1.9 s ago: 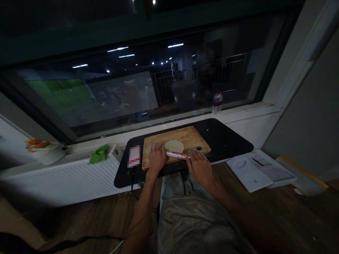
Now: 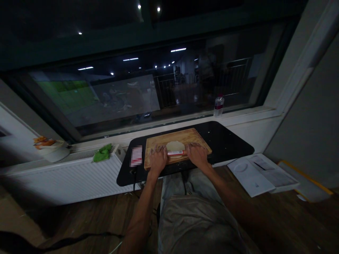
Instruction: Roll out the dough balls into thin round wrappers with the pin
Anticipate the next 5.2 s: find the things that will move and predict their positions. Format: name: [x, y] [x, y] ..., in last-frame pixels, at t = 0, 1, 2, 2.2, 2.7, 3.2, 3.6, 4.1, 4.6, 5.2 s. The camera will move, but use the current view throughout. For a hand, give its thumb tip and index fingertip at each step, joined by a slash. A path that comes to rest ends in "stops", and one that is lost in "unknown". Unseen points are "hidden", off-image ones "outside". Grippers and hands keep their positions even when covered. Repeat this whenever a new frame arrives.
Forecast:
wooden rolling pin with red and white label: [176, 153] [176, 156] [177, 157] [177, 157] [177, 149] [176, 145] [172, 144] [175, 135] [177, 131] [177, 132]
left hand: [165, 148]/[166, 146] [165, 154]/[167, 151] [165, 153]/[167, 150] [166, 152]/[167, 149] [167, 145]/[166, 145] [162, 140]/[162, 140] [158, 139]/[157, 140] [165, 144]/[165, 145] [171, 146]/[169, 144] [174, 143]/[176, 140]
right hand: [188, 145]/[189, 147] [189, 151]/[188, 149] [189, 155]/[187, 149] [188, 154]/[187, 149] [187, 141]/[188, 143] [186, 135]/[186, 138] [180, 145]/[178, 143] [182, 137]/[181, 135] [184, 135]/[183, 134] [184, 136]/[184, 135]

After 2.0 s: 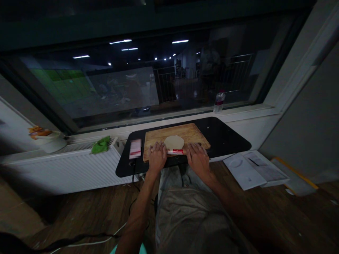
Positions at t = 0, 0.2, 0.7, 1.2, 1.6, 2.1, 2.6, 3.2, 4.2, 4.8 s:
wooden rolling pin with red and white label: [175, 152] [176, 151] [176, 144] [174, 140] [171, 139] [174, 130] [176, 127] stops
left hand: [164, 148]/[166, 145] [165, 146]/[166, 144] [166, 140]/[165, 140] [161, 135]/[161, 135] [158, 134]/[156, 135] [164, 139]/[164, 140] [170, 141]/[168, 139] [173, 139]/[175, 136] [173, 139]/[176, 136] [180, 144]/[176, 136]
right hand: [188, 150]/[186, 144] [187, 149]/[186, 144] [186, 136]/[187, 139] [185, 131]/[185, 133] [179, 140]/[177, 138] [181, 133]/[180, 131] stops

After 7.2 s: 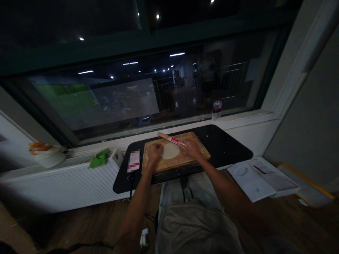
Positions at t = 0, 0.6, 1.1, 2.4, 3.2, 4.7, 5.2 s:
left hand: [161, 146]/[161, 146] [162, 146]/[164, 146] [163, 144]/[164, 145] [169, 144]/[172, 142] stops

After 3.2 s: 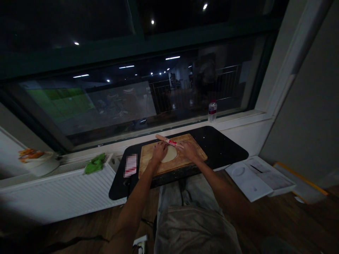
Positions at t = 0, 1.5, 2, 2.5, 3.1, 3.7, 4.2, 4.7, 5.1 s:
left hand: [166, 147]/[168, 144] [167, 148]/[169, 147] [167, 147]/[169, 146] [173, 149]/[176, 147] [173, 149]/[177, 147] [177, 148]/[175, 147] [173, 148]/[174, 146] [157, 156]/[158, 152] [158, 156]/[158, 152]

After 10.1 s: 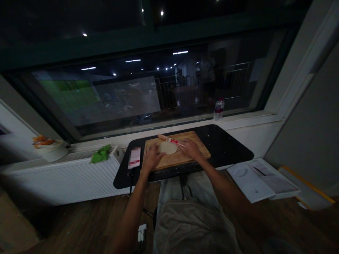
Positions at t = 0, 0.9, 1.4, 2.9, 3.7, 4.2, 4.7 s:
wooden rolling pin with red and white label: [173, 141] [173, 141] [172, 141] [169, 152] [169, 154] [170, 150] [170, 150]
left hand: [164, 152]/[158, 143] [159, 150]/[157, 142] [158, 151]/[160, 147] [157, 151]/[160, 150] [156, 155]/[160, 150] [161, 144]/[160, 139] [161, 150]/[160, 145]
right hand: [178, 145]/[177, 142] [178, 145]/[177, 144] [178, 145]/[176, 142] [178, 152]/[176, 149] [178, 152]/[177, 150] [180, 140]/[181, 140] [181, 145]/[183, 146]

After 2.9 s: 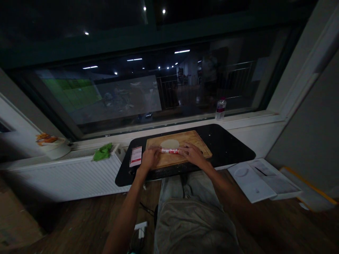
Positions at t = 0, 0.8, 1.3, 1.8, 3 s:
left hand: [159, 149]/[162, 148] [158, 153]/[162, 149] [162, 143]/[162, 137] [162, 149]/[162, 144] [163, 145]/[162, 141]
right hand: [180, 151]/[177, 148] [180, 151]/[179, 149] [181, 139]/[182, 139] [183, 144]/[184, 145] [182, 141]/[183, 142]

